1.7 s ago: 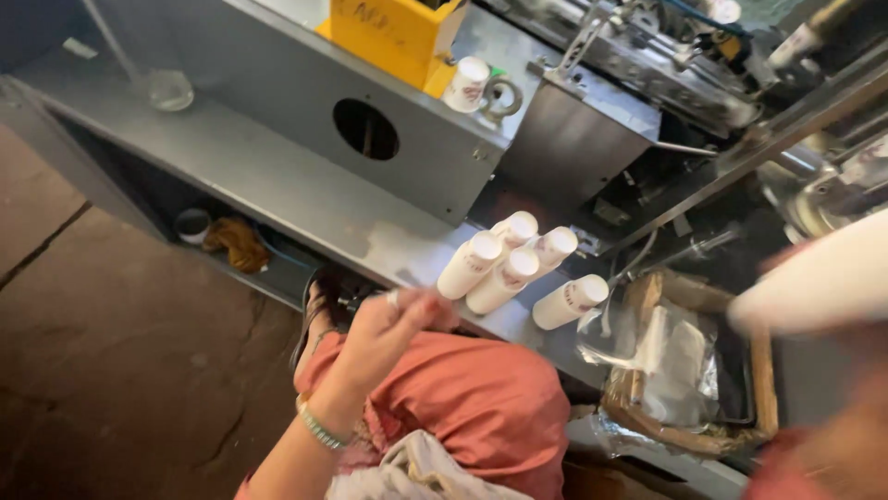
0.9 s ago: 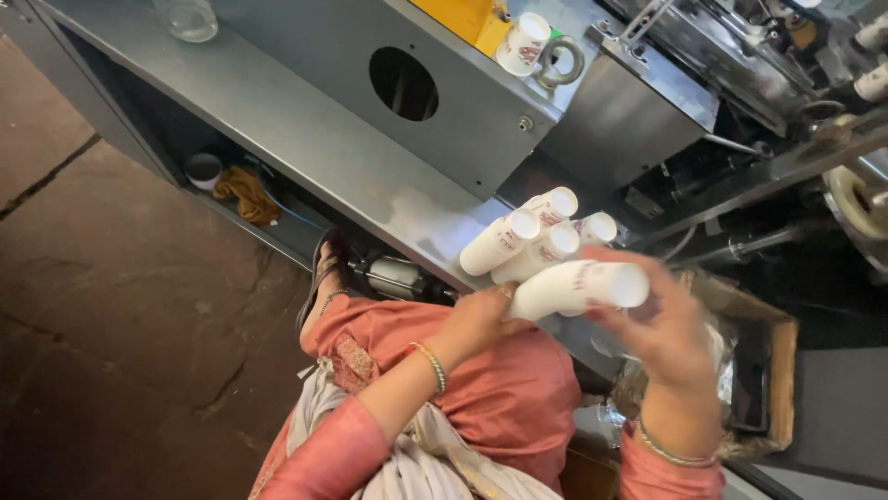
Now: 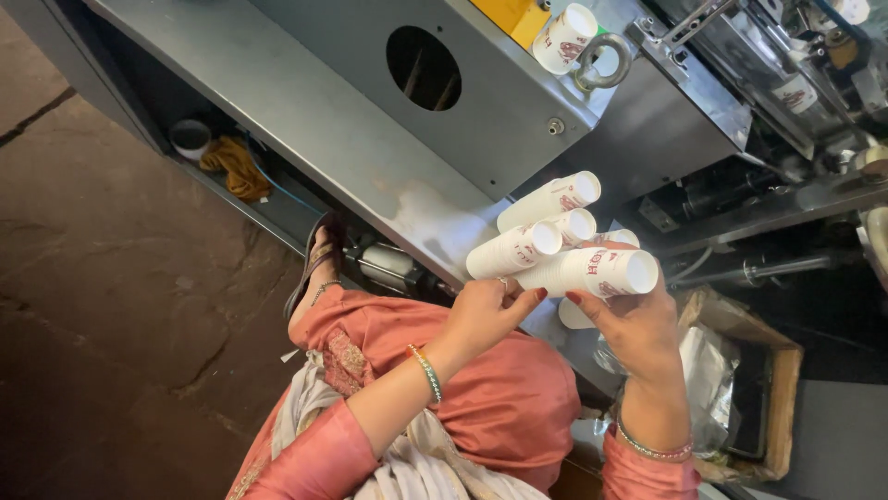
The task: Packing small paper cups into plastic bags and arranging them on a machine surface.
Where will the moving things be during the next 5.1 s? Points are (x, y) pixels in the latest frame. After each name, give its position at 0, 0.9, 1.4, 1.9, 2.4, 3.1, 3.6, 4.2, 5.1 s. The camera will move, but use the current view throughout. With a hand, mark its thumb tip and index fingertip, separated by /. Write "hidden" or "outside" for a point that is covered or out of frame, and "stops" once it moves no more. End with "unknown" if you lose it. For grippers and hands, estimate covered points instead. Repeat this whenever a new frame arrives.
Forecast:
tall stack of paper cups: (586, 272) (548, 275) stops
tall stack of paper cups: (577, 314) (609, 313) (582, 303) (581, 297) (567, 302) stops
short stack of paper cups: hidden hidden hidden hidden (570, 364) (467, 218) (471, 208) stops
clear plastic bag: hidden hidden hidden hidden hidden (686, 369) (820, 421) (662, 433) (621, 444)
left hand: (542, 294)/(520, 305) (542, 310)/(517, 327) (558, 316)/(525, 334) (561, 313)/(540, 331) (557, 361)/(548, 349) (468, 236)/(449, 210) (457, 264)/(441, 257) (613, 389)/(617, 386) (584, 390)/(596, 382)
right hand: (574, 294)/(604, 249) (614, 332)/(645, 294) (583, 323)/(612, 280) (580, 318)/(611, 278) (534, 389)/(561, 347) (690, 384)/(692, 373) (859, 434)/(877, 423) (694, 468)/(677, 438) (598, 397)/(590, 377)

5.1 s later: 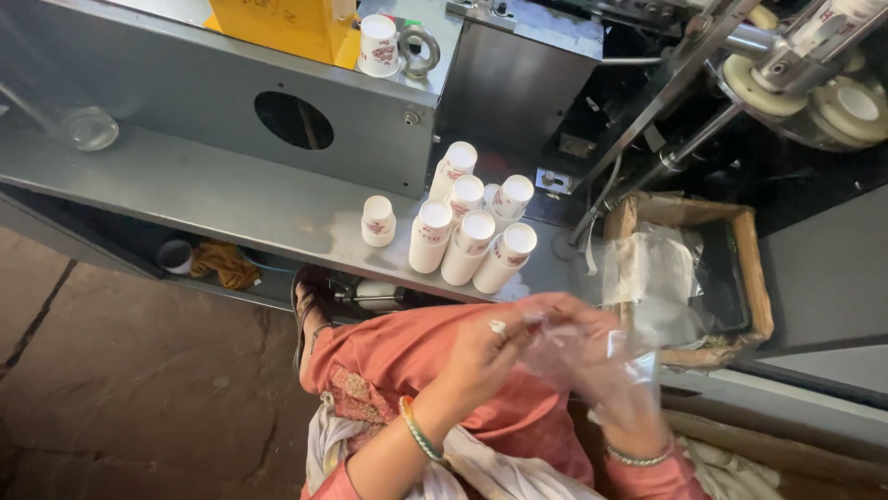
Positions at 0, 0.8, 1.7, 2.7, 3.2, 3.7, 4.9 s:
tall stack of paper cups: (504, 258) (504, 258) (494, 387) outside hidden hidden hidden
clear plastic bag: (590, 364) (550, 372) (494, 373) outside hidden hidden hidden
clear plastic bag: hidden hidden hidden hidden (578, 294) (477, 463) (482, 452)
left hand: (524, 332)/(531, 320) (541, 370)/(529, 358) (484, 291)/(488, 287) (455, 389)/(462, 393) (398, 420)/(407, 424) (439, 440)/(430, 414) (426, 402)/(432, 395)
right hand: (543, 332)/(532, 318) (523, 306)/(527, 308) (505, 299)/(506, 294) (718, 412)/(732, 405) (574, 286)/(578, 285) (481, 422)/(492, 437) (701, 440)/(583, 426)

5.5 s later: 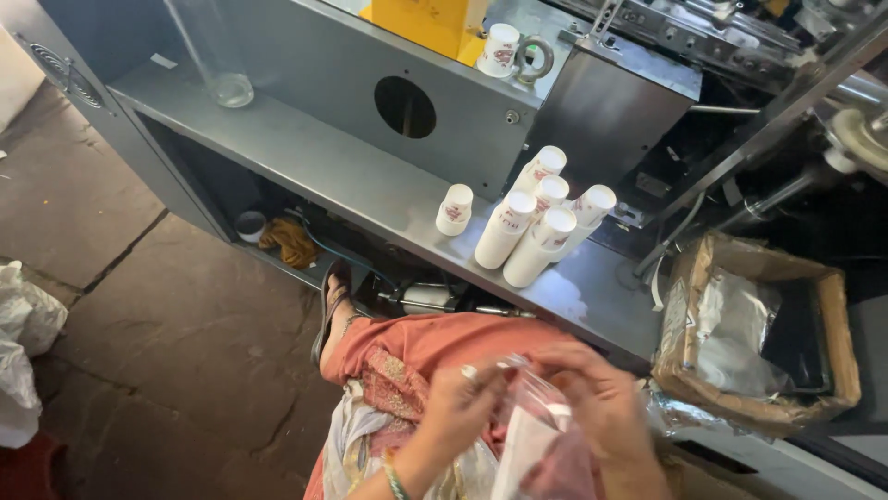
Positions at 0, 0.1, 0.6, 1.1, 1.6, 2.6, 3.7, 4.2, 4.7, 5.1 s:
tall stack of paper cups: (538, 247) (538, 247) (538, 247) (538, 247) (523, 341) outside hidden hidden hidden hidden
tall stack of paper cups: (584, 218) (584, 218) (584, 218) (584, 218) (584, 218) (584, 218) (584, 218) (584, 218) (584, 218) (545, 257)
clear plastic bag: (531, 431) (527, 430) (566, 409) (579, 265) (534, 347) outside hidden hidden hidden hidden
clear plastic bag: hidden hidden hidden hidden hidden hidden (735, 329) (645, 405) (534, 397) (523, 412)
left hand: (506, 382)/(519, 370) (515, 382)/(529, 363) (548, 367)/(529, 381) (541, 249)/(546, 249) (504, 314)/(504, 312) (609, 480)/(597, 459) (568, 405)/(565, 408) (593, 355)/(590, 367) (526, 339)/(522, 345) (521, 355)/(513, 361)
right hand: (561, 386)/(541, 379) (543, 386)/(534, 374) (553, 363)/(553, 366) (600, 223)/(601, 222) (548, 301)/(545, 292) outside/(637, 498) (757, 331)/(755, 322) (706, 413)/(691, 413) (597, 291)/(597, 284) (561, 248)/(580, 231)

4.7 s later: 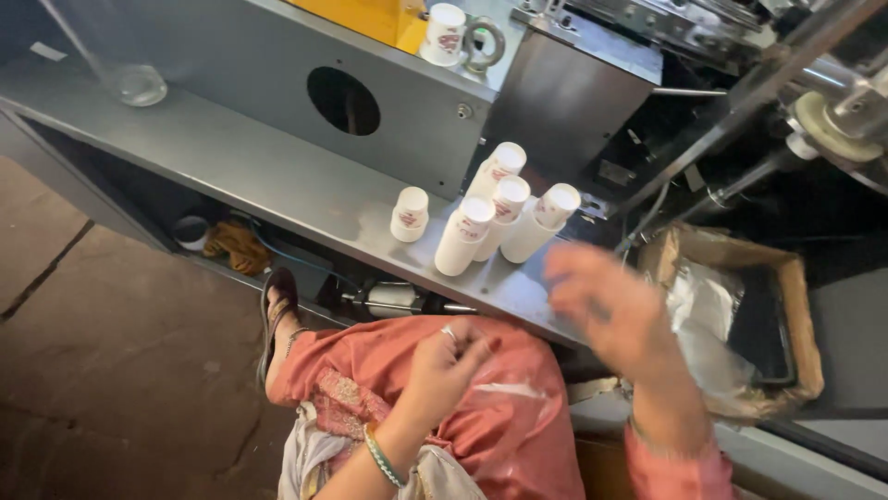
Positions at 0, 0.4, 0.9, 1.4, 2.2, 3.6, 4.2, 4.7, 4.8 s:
tall stack of paper cups: (540, 224) (508, 258) (501, 253) (501, 253) (501, 253) (561, 489) outside hidden hidden
clear plastic bag: (502, 403) (491, 418) (496, 398) (573, 428) (515, 375) (560, 466) outside hidden hidden
left hand: (491, 344)/(487, 350) (486, 363)/(479, 368) (496, 361)/(487, 358) (500, 400)/(526, 374) (544, 441)/(533, 436) (562, 486)/(557, 447) (486, 341)/(485, 327) (414, 326)/(408, 327) (411, 343)/(413, 334)
right hand: (560, 301)/(560, 293) (524, 248)/(542, 229) (510, 393)/(499, 364) (529, 400)/(517, 378) (514, 336)/(516, 341) (595, 416)/(606, 410) outside/(799, 494) (698, 301)/(694, 296) (683, 303)/(686, 294)

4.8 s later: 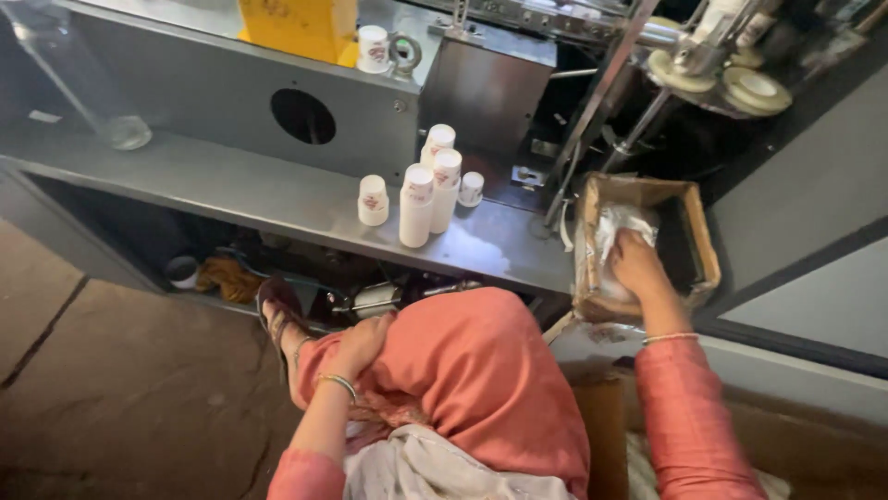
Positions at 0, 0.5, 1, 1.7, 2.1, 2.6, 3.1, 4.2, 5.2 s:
tall stack of paper cups: (444, 190) (444, 190) (444, 190) (444, 190) (444, 194) (437, 209) (437, 209) (457, 226) (447, 212)
clear plastic bag: (620, 247) (616, 241) (596, 241) (454, 352) (426, 374) (458, 330) (482, 352) (416, 288) (390, 297)
left hand: (385, 324)/(387, 319) (363, 346)/(366, 343) (380, 341)/(379, 334) (415, 300)/(412, 319) (421, 320)/(414, 331) (437, 323)/(446, 304) (448, 311)/(448, 327) (424, 234)/(418, 212) (403, 237)/(405, 212)
right hand: (614, 242)/(616, 235) (614, 241)/(616, 234) (616, 216)/(614, 217) (461, 242)/(463, 233) (453, 182)/(461, 170) (465, 271)/(457, 251) (487, 311)/(487, 320) (448, 257)/(458, 230) (436, 251)/(447, 227)

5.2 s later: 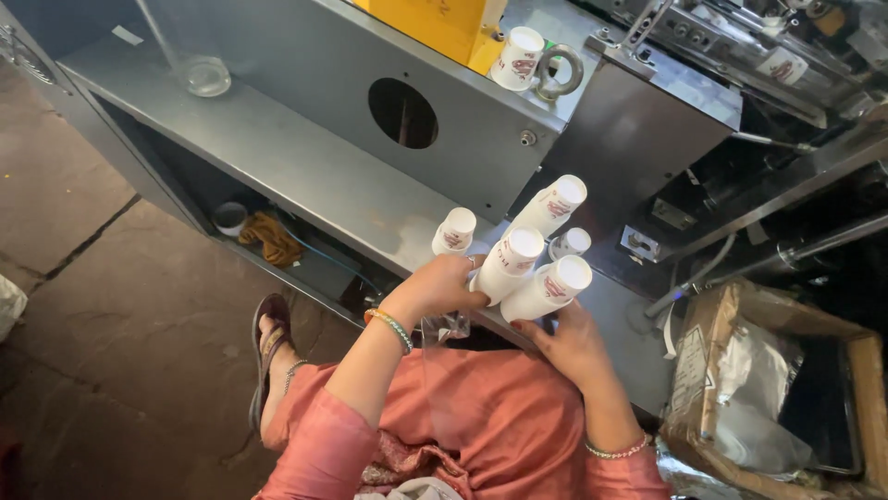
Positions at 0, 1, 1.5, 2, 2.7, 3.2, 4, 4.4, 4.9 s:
tall stack of paper cups: (545, 289) (545, 291) (542, 295) (542, 295) (542, 295) (542, 295) (542, 295) (542, 295) (538, 324)
printed paper cup: (572, 244) (572, 244) (579, 244) (611, 254) (561, 282) (564, 276) (564, 276) (564, 276) hidden
few nested paper cups: (562, 250) (568, 249) (571, 249) (566, 303) (566, 303) (566, 303) (566, 303) (566, 303) hidden
clear plastic bag: (451, 368) (451, 395) (459, 419) (447, 428) (459, 462) (509, 498) outside (606, 367) (567, 307)
left hand: (485, 301)/(495, 267) (456, 311)/(450, 307) (467, 339)/(460, 336) (463, 344)/(458, 339) (480, 372)/(467, 373) (514, 401)/(497, 423) (547, 458)/(526, 460) (550, 344)/(553, 341) (494, 327)/(495, 327)
right hand: (516, 323)/(535, 296) (520, 324)/(549, 304) (581, 253)/(586, 241) (629, 257)/(639, 244) (574, 300)/(574, 287) (514, 484)/(516, 457) (529, 440)/(525, 424) (615, 311)/(613, 311) (545, 296)/(538, 296)

